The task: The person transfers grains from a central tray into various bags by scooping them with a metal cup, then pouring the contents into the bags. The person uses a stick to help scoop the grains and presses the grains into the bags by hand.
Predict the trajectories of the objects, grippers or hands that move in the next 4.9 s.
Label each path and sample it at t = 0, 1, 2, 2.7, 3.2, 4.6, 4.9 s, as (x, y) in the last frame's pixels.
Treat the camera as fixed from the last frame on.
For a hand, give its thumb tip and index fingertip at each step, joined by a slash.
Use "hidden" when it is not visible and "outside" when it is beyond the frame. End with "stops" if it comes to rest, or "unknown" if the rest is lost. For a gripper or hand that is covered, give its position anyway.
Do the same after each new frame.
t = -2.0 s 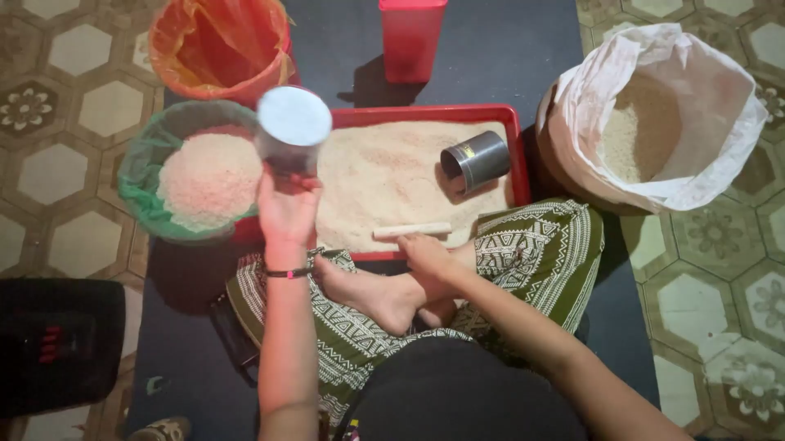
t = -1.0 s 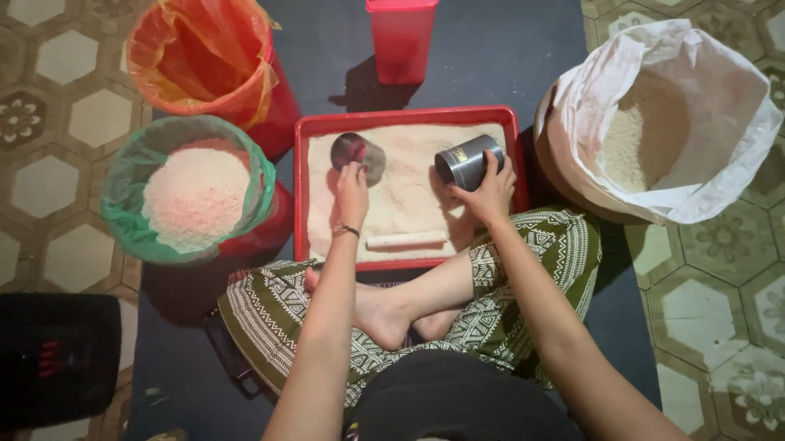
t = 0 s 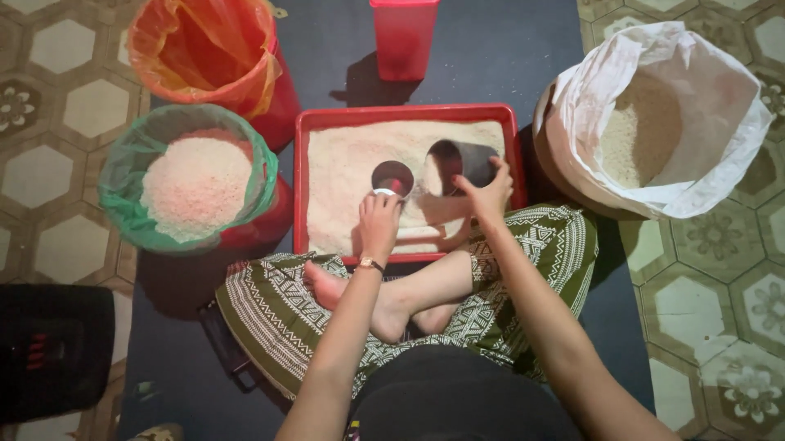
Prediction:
shiny silver metal cup: (392, 181) (395, 181) (390, 184) (390, 184) (390, 184) (375, 174) (280, 133)
dark metal cup with yellow label: (461, 168) (447, 139) (465, 158) stops
white cylindrical stick: (406, 233) (406, 233) (406, 239) (378, 152) (397, 178) (405, 224) (405, 224)
left hand: (402, 205)/(401, 200) (410, 209)/(404, 197) (405, 244)/(406, 233) (379, 160)/(374, 146) (396, 185)/(393, 171) (380, 197)/(380, 196) (276, 160)/(276, 159)
right hand: (453, 181)/(491, 158) (440, 175)/(446, 134) (451, 189)/(470, 150) (450, 185)/(478, 146) stops

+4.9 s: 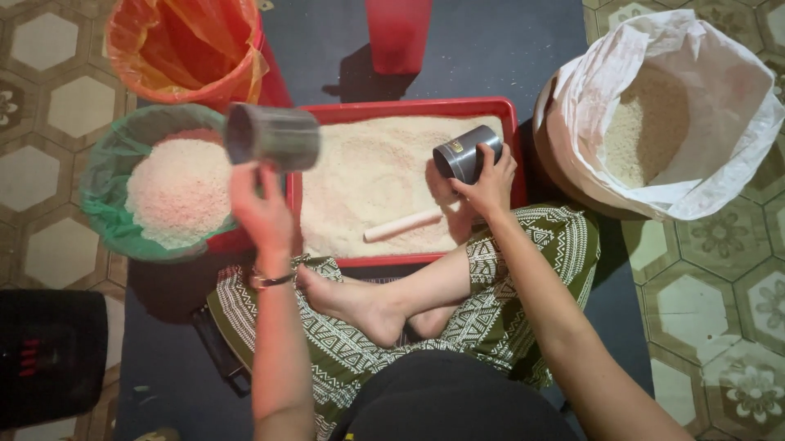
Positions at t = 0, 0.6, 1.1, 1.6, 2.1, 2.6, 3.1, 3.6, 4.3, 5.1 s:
shiny silver metal cup: (272, 137) (183, 141) (127, 152) (290, 128) (395, 131) (401, 162) (385, 180) (386, 179) (410, 179) (412, 185)
dark metal cup with yellow label: (467, 154) (468, 153) (469, 154) (468, 153) (471, 152) (468, 153) (468, 153) (458, 158) (474, 144) (437, 137)
left hand: (269, 166)/(269, 164) (159, 171)/(149, 162) (127, 192)/(133, 188) (259, 152)/(270, 157) (409, 142)/(399, 145) (409, 170)/(403, 173) (375, 181)/(364, 179) (375, 180)/(363, 177) (423, 198)/(416, 199) (409, 237)/(407, 223)
right hand: (449, 182)/(479, 145) (449, 181)/(480, 144) (454, 182)/(482, 143) (450, 182)/(480, 144) (450, 180)/(481, 142) (451, 181)/(480, 143) (450, 178)/(480, 142) (437, 188)/(467, 145) (464, 160)/(505, 133) (431, 178)/(441, 143)

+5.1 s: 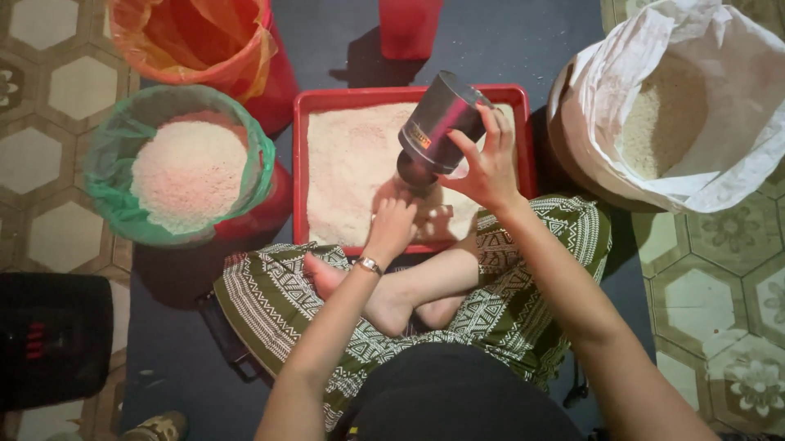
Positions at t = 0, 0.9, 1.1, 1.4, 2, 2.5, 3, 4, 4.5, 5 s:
shiny silver metal cup: (416, 175) (416, 175) (416, 175) (416, 175) (416, 175) (404, 178) (403, 174) (228, 130) (164, 134) (364, 170)
dark metal cup with yellow label: (444, 123) (480, 144) stops
white cylindrical stick: (421, 214) (427, 193) (420, 153) (415, 142) (424, 218) (418, 217) stops
left hand: (413, 226)/(411, 211) (424, 204)/(419, 188) (415, 164)/(411, 147) (410, 155)/(410, 138) (427, 212)/(422, 193) (411, 206)/(405, 199) (409, 201)/(407, 197) (183, 156)/(201, 148) (160, 172)/(177, 174) (344, 174)/(343, 169)
right hand: (437, 166)/(448, 129) (458, 167)/(494, 132) (457, 165)/(495, 132) (459, 165)/(497, 130) (458, 163)/(496, 129) (458, 162)/(494, 131) (458, 162)/(494, 130) (457, 162)/(495, 130) stops

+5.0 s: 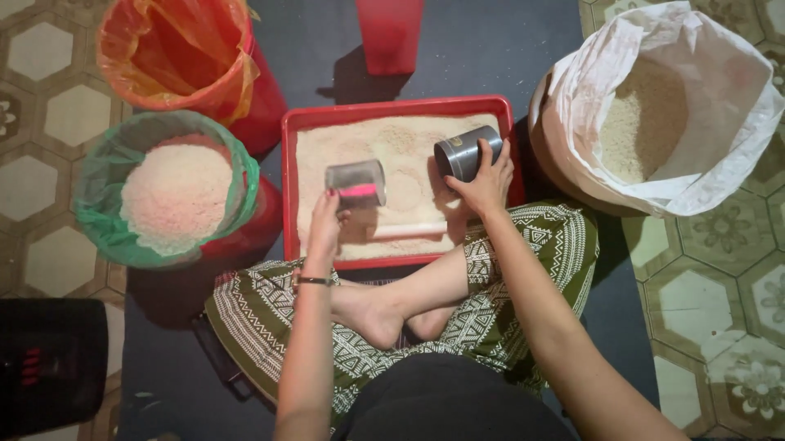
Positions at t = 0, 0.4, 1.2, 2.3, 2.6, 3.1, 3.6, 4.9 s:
shiny silver metal cup: (356, 185) (391, 193) (398, 185) (402, 186) (401, 189) stops
white cylindrical stick: (407, 230) (407, 230) (407, 230) (407, 230) (417, 231) (413, 230) (395, 196) (405, 228)
left hand: (337, 190)/(336, 185) (379, 190)/(370, 186) (407, 209)/(406, 204) (408, 212)/(401, 202) (421, 237)/(417, 229) (413, 237)/(413, 225) (397, 209)/(391, 194) (404, 218)/(403, 210)

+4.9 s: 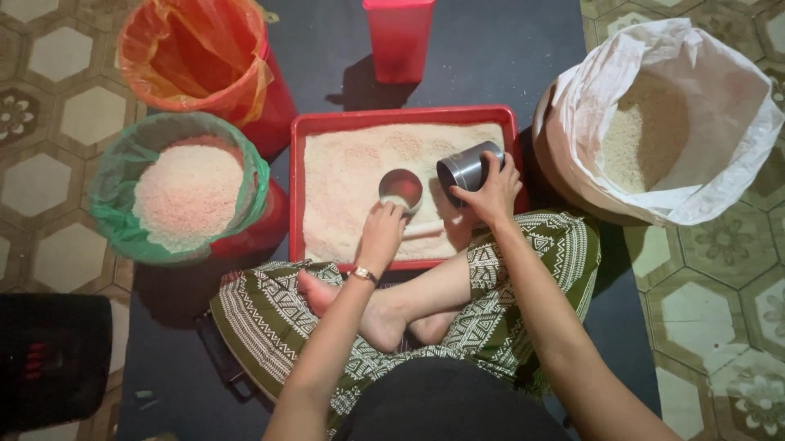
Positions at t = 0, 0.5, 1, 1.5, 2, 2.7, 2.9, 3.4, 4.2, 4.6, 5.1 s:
shiny silver metal cup: (400, 192) (352, 178) (186, 138) (125, 106) (340, 202) (409, 194) (414, 183) (401, 174) (410, 187) stops
dark metal cup with yellow label: (470, 170) (470, 169) (470, 169) (468, 168) (467, 167) (464, 166) (467, 166) (476, 162) (446, 140) (449, 137) (470, 162)
left hand: (406, 220)/(405, 212) (339, 206)/(342, 197) (157, 176)/(165, 165) (126, 166)/(135, 155) (326, 208)/(326, 202) (400, 196)/(399, 191) (401, 191)/(402, 189) (409, 191)/(406, 194) (410, 225)/(412, 206) (411, 241)/(402, 227) (416, 240)/(415, 226)
right hand: (450, 189)/(482, 152) (450, 188)/(482, 151) (448, 187)/(480, 151) (450, 189)/(480, 152) (446, 187)/(480, 151) (445, 191)/(477, 149) (447, 186)/(481, 148) (460, 170)/(502, 142) (432, 182)/(456, 136) (434, 176)/(457, 134) (450, 188)/(479, 144)

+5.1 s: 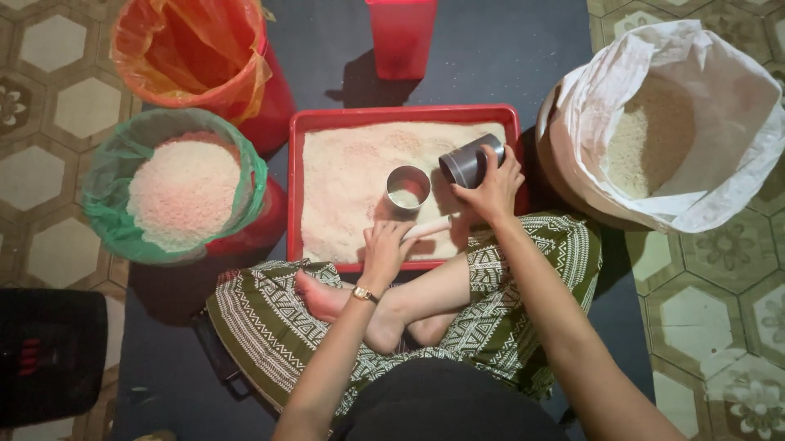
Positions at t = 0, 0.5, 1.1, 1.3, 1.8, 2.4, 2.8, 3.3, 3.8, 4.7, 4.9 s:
shiny silver metal cup: (407, 191) (407, 191) (407, 191) (408, 191) (386, 200) (198, 158) (153, 153) (318, 163) (374, 186) (381, 185) (380, 185)
white cylindrical stick: (416, 230) (406, 165) (417, 220) (411, 231) stops
left hand: (416, 240)/(416, 225) (407, 174)/(407, 161) (422, 223)/(418, 208) (420, 222)/(415, 207) (396, 217)/(395, 214) (184, 179)/(185, 175) (149, 191)/(153, 178) (291, 178)/(296, 179) (364, 188)/(361, 193) stops

